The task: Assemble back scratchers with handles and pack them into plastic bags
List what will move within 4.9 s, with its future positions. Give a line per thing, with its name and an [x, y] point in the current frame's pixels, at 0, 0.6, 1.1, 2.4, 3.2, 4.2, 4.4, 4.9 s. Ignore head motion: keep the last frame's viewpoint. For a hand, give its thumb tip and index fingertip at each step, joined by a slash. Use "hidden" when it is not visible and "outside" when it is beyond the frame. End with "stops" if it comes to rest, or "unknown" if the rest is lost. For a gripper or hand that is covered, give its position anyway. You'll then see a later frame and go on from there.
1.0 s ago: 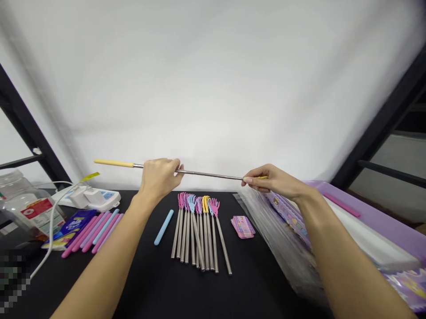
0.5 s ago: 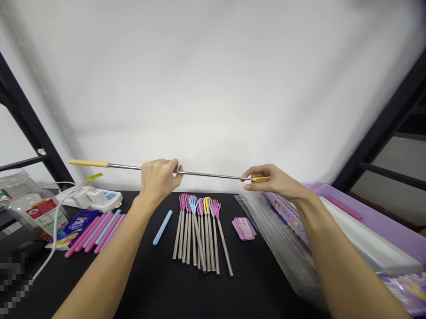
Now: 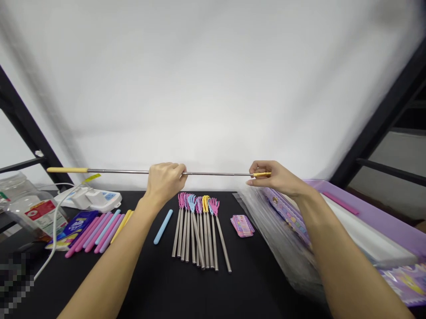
yellow telescopic back scratcher: [160, 173] [203, 172] [246, 172] [237, 163] [224, 165] [226, 168] [220, 167] [207, 173]
left hand: [181, 171]/[180, 176] [214, 172]/[216, 165] [237, 189]/[240, 196] [220, 181]/[211, 196] [219, 188]/[211, 196] [221, 173]/[225, 187] [210, 177]/[207, 185] [202, 184]/[198, 192]
right hand: [248, 184]/[255, 179] [311, 131]/[306, 134] [310, 116]/[307, 124] [281, 124]/[280, 135] [232, 138]/[229, 149] [238, 154]/[232, 159] [242, 149]/[240, 155] [245, 144]/[240, 154]

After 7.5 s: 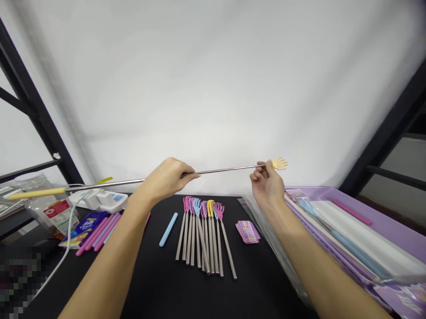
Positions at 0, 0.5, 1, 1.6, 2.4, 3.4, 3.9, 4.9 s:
yellow telescopic back scratcher: [148, 180] [143, 185] [175, 181] [202, 180] [221, 176] [236, 203] [221, 172] [205, 200]
clear plastic bag: hidden hidden hidden hidden hidden [285, 235] [241, 184] [253, 171]
left hand: [200, 176]/[196, 182] [212, 178]/[204, 184] [208, 177]/[198, 185] [211, 182]/[205, 183] [222, 184]/[212, 195] [234, 207]/[226, 214] [239, 199]/[225, 188] [207, 204]/[196, 212]
right hand: [266, 158]/[259, 164] [245, 166]/[237, 169] [252, 159]/[246, 166] [240, 163]/[236, 168] [238, 170]/[228, 174] [280, 212]/[286, 205] [235, 172]/[239, 180] [245, 167]/[248, 173]

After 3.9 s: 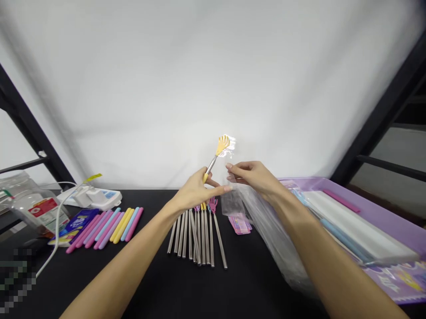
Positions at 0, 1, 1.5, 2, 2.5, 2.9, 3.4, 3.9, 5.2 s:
yellow telescopic back scratcher: [211, 166] [195, 194] [197, 190] [201, 187] [207, 178] [218, 172] [222, 167] [214, 170] [230, 160]
clear plastic bag: [231, 177] [243, 164] [240, 170] [240, 170] [236, 168] [233, 168] [236, 165] [224, 170] [232, 163]
left hand: [229, 192]/[215, 181] [197, 198]/[187, 206] [197, 192]/[195, 195] [201, 191]/[198, 195] [205, 181]/[204, 184] [214, 178]/[212, 168] [211, 182]/[215, 170] [206, 181]/[204, 181] [217, 193]/[210, 195]
right hand: [225, 165]/[229, 173] [235, 160]/[239, 166] [239, 155]/[242, 165] [243, 152]/[243, 164] [234, 155]/[232, 164] [233, 154]/[232, 162] [239, 150]/[240, 156] [230, 156]/[226, 161] [224, 160]/[223, 168]

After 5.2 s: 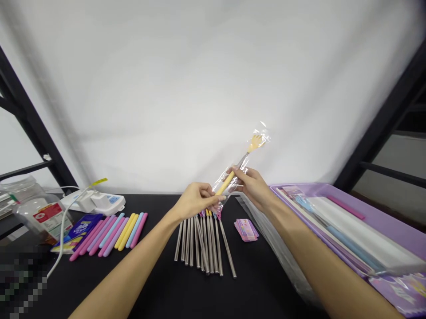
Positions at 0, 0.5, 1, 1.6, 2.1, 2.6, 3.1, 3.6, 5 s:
yellow telescopic back scratcher: [238, 166] [239, 168] [236, 173] [238, 171] [223, 215] [221, 245] [223, 257] [223, 258] [180, 298]
clear plastic bag: [240, 168] [239, 171] [236, 176] [239, 173] [225, 221] [223, 250] [225, 259] [225, 259] [183, 295]
pink label card: [246, 229] [246, 229] [246, 229] [246, 229] [246, 229] [246, 229] [244, 229] [244, 228] [189, 203]
left hand: [226, 198]/[218, 201] [228, 200]/[221, 195] [226, 221]/[228, 204] [225, 194]/[217, 196] [212, 174]/[211, 166] [218, 193]/[211, 171] [221, 202]/[217, 182] [222, 205]/[218, 183] [193, 235]/[192, 199]
right hand: [233, 165]/[230, 173] [232, 165]/[229, 170] [231, 169]/[229, 176] [231, 170]/[229, 176] [221, 224]/[222, 225] [244, 230]/[242, 214] [257, 244]/[243, 218] [257, 242]/[244, 218] [192, 202]/[195, 199]

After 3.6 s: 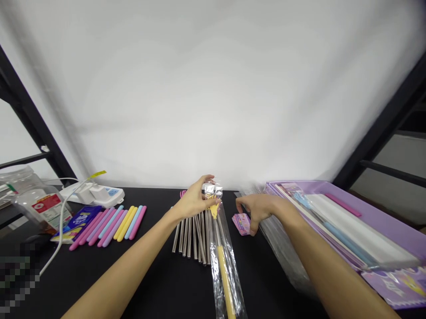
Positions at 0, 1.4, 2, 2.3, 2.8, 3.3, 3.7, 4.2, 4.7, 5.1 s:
yellow telescopic back scratcher: [220, 251] [161, 289] [151, 287] [150, 279] [154, 275] [154, 278] [155, 274] [167, 275] [286, 211] [341, 216]
clear plastic bag: [222, 253] [164, 287] [153, 284] [151, 277] [156, 273] [155, 276] [155, 274] [168, 273] [288, 214] [341, 216]
pink label card: [242, 223] [179, 196] [176, 197] [181, 191] [177, 198] [178, 206] [173, 204] [184, 203] [243, 153] [296, 169]
left hand: [221, 200]/[217, 179] [192, 228]/[191, 194] [188, 229]/[185, 188] [190, 223]/[191, 199] [190, 222]/[187, 195] [191, 225]/[190, 196] [189, 217]/[186, 195] [195, 217]/[198, 207] [243, 161]/[235, 161] [297, 203]/[285, 182]
right hand: [255, 237]/[243, 214] [191, 196]/[194, 194] [191, 195]/[197, 195] [193, 190]/[198, 190] [191, 198]/[195, 189] [189, 199]/[193, 196] [187, 205]/[188, 204] [191, 205]/[201, 189] [260, 196]/[263, 191] [316, 202]/[314, 192]

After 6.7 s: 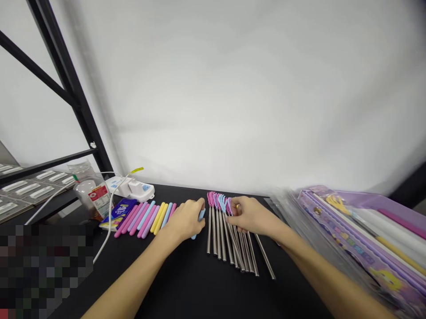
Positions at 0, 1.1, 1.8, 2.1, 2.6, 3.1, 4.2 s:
light blue handle: [198, 222] [208, 208] [207, 206] [212, 205] [205, 201] [215, 208] [209, 209]
metal rod with blue claw: [231, 231] [251, 182] [257, 185] [254, 189] [250, 196] [247, 207] [237, 209]
left hand: [201, 218]/[203, 213] [220, 206]/[226, 203] [219, 203]/[221, 204] [223, 206]/[223, 203] [214, 204]/[216, 199] [221, 207]/[222, 203] [217, 209]/[215, 206]
right hand: [233, 221]/[236, 216] [245, 179]/[250, 178] [247, 186]/[251, 188] [238, 191]/[245, 198] [251, 196]/[253, 198] [243, 206]/[246, 215] [232, 209]/[242, 219]

